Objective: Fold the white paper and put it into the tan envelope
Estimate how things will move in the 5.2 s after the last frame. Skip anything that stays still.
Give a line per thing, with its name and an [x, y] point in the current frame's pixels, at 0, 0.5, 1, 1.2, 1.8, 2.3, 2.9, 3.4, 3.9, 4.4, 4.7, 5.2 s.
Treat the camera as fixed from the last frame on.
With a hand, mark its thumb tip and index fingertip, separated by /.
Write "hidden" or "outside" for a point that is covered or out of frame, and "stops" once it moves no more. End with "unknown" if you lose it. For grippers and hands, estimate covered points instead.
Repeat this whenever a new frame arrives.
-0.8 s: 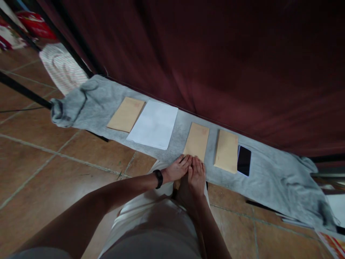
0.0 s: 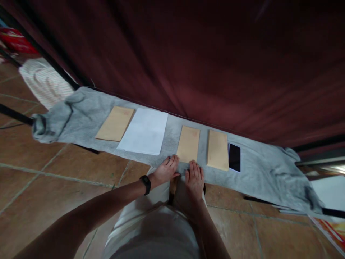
tan envelope: [188, 145] [188, 145] [189, 143] [190, 143] [204, 144] [191, 148] [192, 146] [192, 146] [198, 143] [204, 144] [218, 145] [223, 149]
left hand: [178, 173]/[180, 160] [178, 159]/[178, 156] [181, 158]/[177, 158] [185, 157]/[179, 158] [189, 155]/[186, 156] [187, 164]/[185, 162] [185, 161]/[183, 158] [187, 160]/[185, 157] [186, 161]/[187, 153] [193, 161]/[193, 154] [209, 162]/[207, 156] [214, 162]/[211, 156]
right hand: [188, 172]/[191, 162] [190, 172]/[192, 162] [190, 172]/[193, 162] [191, 170]/[192, 160] [203, 160]/[201, 162] [200, 164]/[200, 167] [198, 163]/[197, 165] [197, 164]/[198, 166] [197, 165]/[199, 166] [209, 164]/[208, 165] [226, 165]/[225, 164] [231, 166]/[230, 167]

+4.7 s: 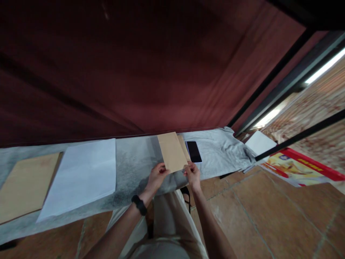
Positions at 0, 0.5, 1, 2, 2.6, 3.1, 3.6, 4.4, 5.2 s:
tan envelope: [172, 151] [178, 152] stops
white paper sheet: [82, 175] [82, 175] [82, 175] [82, 175] [82, 175] [82, 175] [82, 175] [80, 176] [97, 174]
left hand: [170, 171]/[168, 166] [177, 167]/[174, 163] [175, 167]/[172, 161] [173, 167]/[172, 158] [172, 168]/[172, 158] [172, 169]/[176, 160] [172, 169]/[174, 160] [125, 191]/[118, 181] [113, 200]/[121, 187]
right hand: [186, 165]/[186, 164] [191, 163]/[193, 163] [191, 165]/[191, 164] [191, 165]/[192, 165] [191, 166]/[191, 166] [190, 166]/[191, 166] [191, 166]/[193, 166] [167, 183]/[162, 178] [161, 184]/[155, 177]

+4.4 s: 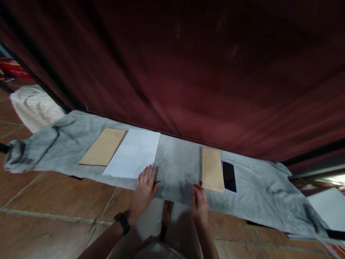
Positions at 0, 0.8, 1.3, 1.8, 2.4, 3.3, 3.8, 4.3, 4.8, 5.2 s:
white paper sheet: [135, 153] [144, 156] [162, 172] [181, 171] [180, 168] [178, 165] stops
left hand: [159, 182]/[157, 170] [148, 184]/[155, 176] [172, 194]/[180, 189] [172, 187]/[174, 180] [165, 180]/[169, 175] [188, 175]/[190, 167] [181, 154]/[179, 147] [191, 152]/[192, 147] [176, 196]/[182, 184] [171, 192]/[176, 181]
right hand: [196, 195]/[192, 187] [189, 193]/[186, 183] [191, 193]/[193, 180] [199, 204]/[195, 184] [197, 196]/[193, 180] [195, 198]/[189, 181] [193, 194]/[188, 181] [193, 192]/[189, 180] [193, 194]/[189, 181] [197, 199]/[192, 185]

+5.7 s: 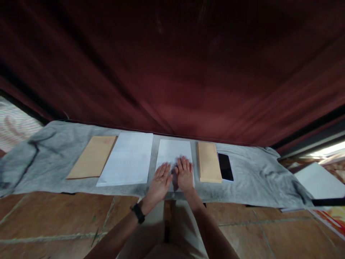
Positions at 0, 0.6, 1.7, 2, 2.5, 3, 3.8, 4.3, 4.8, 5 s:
left hand: [172, 177]/[172, 166] [174, 164]/[172, 154] [176, 180]/[178, 169] [166, 182]/[165, 169] [174, 191]/[175, 178] [174, 191]/[176, 179] [177, 159]/[175, 151] [170, 150]/[168, 143] [172, 191]/[176, 181] [171, 191]/[179, 183]
right hand: [177, 168]/[178, 159] [177, 156]/[178, 150] [181, 180]/[183, 169] [183, 185]/[186, 173] [189, 197]/[194, 183] [181, 194]/[183, 181] stops

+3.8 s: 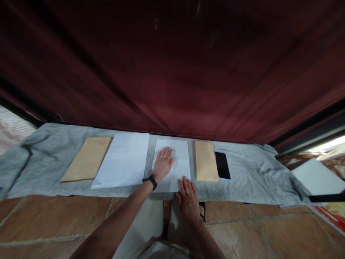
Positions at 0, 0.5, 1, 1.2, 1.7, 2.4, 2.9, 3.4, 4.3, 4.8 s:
white paper sheet: [171, 164] [171, 164] [171, 164] [171, 164] [170, 168] [169, 174] [168, 170] [171, 165] [171, 162] [172, 161]
left hand: [173, 159]/[171, 150] [167, 150]/[164, 143] [169, 192]/[172, 181] [167, 191]/[176, 183] [159, 195]/[170, 187] [146, 195]/[150, 192] [150, 180]/[151, 179] [154, 165]/[151, 171] [155, 160]/[153, 161] [156, 156]/[154, 157]
right hand: [178, 195]/[179, 182] [178, 193]/[180, 180] [179, 194]/[180, 181] [179, 194]/[180, 181] [189, 196]/[182, 184] [191, 202]/[184, 195] [186, 185]/[183, 183] [186, 174]/[186, 178] [186, 169]/[188, 165] [186, 166]/[186, 165]

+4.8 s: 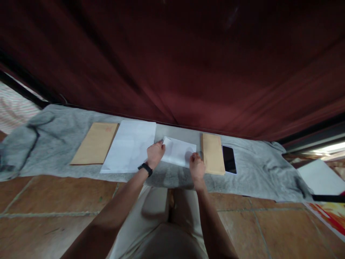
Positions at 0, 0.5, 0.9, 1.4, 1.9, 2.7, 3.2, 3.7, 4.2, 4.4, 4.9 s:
left hand: [163, 146]/[161, 147] [164, 144]/[162, 145] [165, 144]/[163, 144] [165, 144]/[164, 144] [165, 144]/[163, 143] [175, 155]/[178, 146] [176, 153]/[176, 145] [173, 146]/[172, 139] [171, 153]/[170, 145] [165, 152]/[164, 143] [163, 152]/[163, 150]
right hand: [193, 157]/[192, 157] [194, 155]/[193, 154] [193, 155]/[193, 152] [183, 156]/[184, 148] [178, 158]/[182, 149] [179, 152]/[179, 146] [182, 153]/[186, 146] stops

